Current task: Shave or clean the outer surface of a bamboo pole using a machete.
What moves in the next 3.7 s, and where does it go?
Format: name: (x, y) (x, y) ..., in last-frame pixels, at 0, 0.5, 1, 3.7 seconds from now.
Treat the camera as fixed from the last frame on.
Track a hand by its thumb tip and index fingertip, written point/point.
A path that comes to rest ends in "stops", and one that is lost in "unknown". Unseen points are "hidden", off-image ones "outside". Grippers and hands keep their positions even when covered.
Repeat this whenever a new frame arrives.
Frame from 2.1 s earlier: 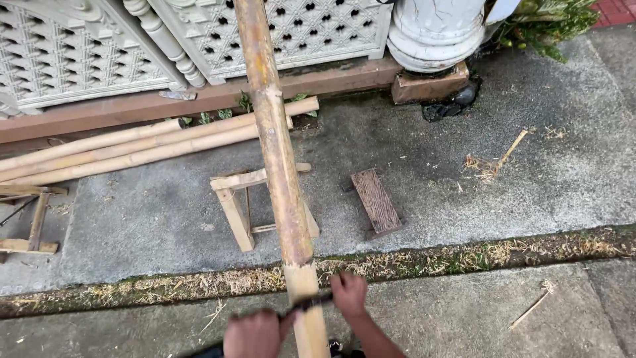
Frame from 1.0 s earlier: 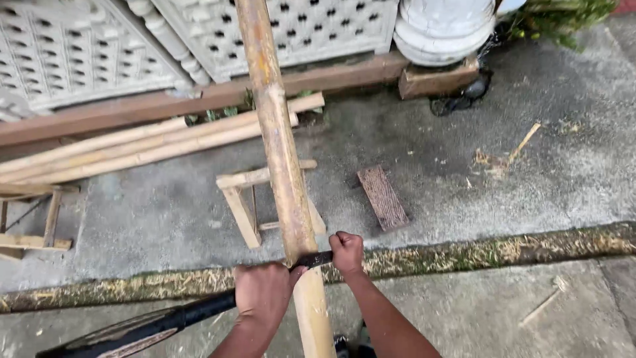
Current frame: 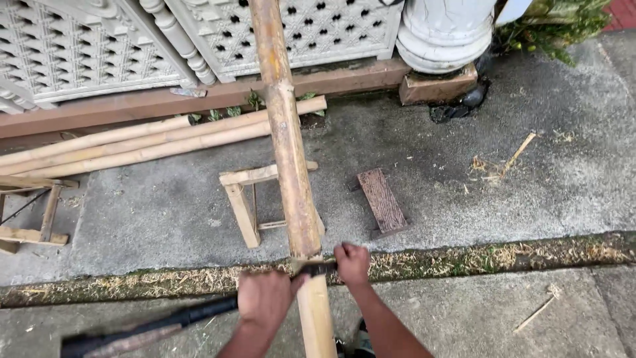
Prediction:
black long-handled machete: (273, 283) (281, 322) outside hidden
left hand: (306, 285)/(275, 303) (306, 323)/(272, 340) unknown
right hand: (340, 252)/(341, 262) (345, 286)/(347, 297) (348, 334)/(349, 343) unknown

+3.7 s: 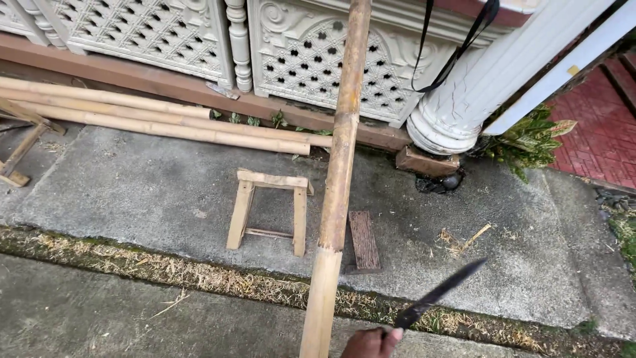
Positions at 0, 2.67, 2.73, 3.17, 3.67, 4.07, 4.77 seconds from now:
long bamboo pole, partly shaved: (336, 204) (297, 308) (294, 315) (303, 334) (334, 315) (335, 301) (328, 314)
black long-handled machete: hidden hidden hidden (342, 134) (313, 218) (310, 237) (305, 231)
left hand: (390, 327)/(377, 350) (312, 268)/(286, 273) (312, 269)/(284, 275) (328, 277)/(298, 275) (360, 302)/(333, 302) (356, 319)/(320, 321) outside

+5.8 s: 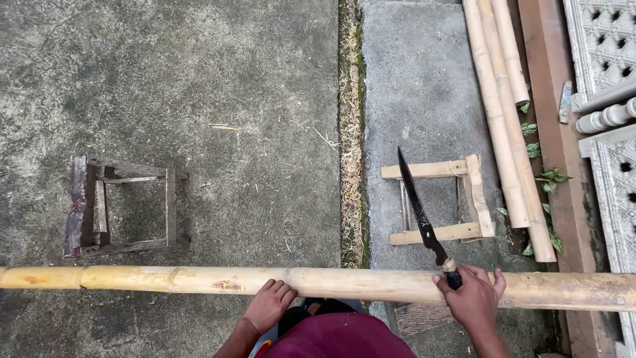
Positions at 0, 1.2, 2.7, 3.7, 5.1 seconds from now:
long bamboo pole, partly shaved: (338, 283) (383, 291) (437, 294) (446, 299) (445, 296)
black long-handled machete: (435, 247) (463, 289) outside outside outside
left hand: (290, 298)/(292, 291) (299, 304)/(305, 277) (291, 310)/(296, 280) (285, 312)/(298, 287) (282, 310)/(296, 295)
right hand: (435, 279)/(457, 272) (442, 304)/(446, 307) outside outside outside

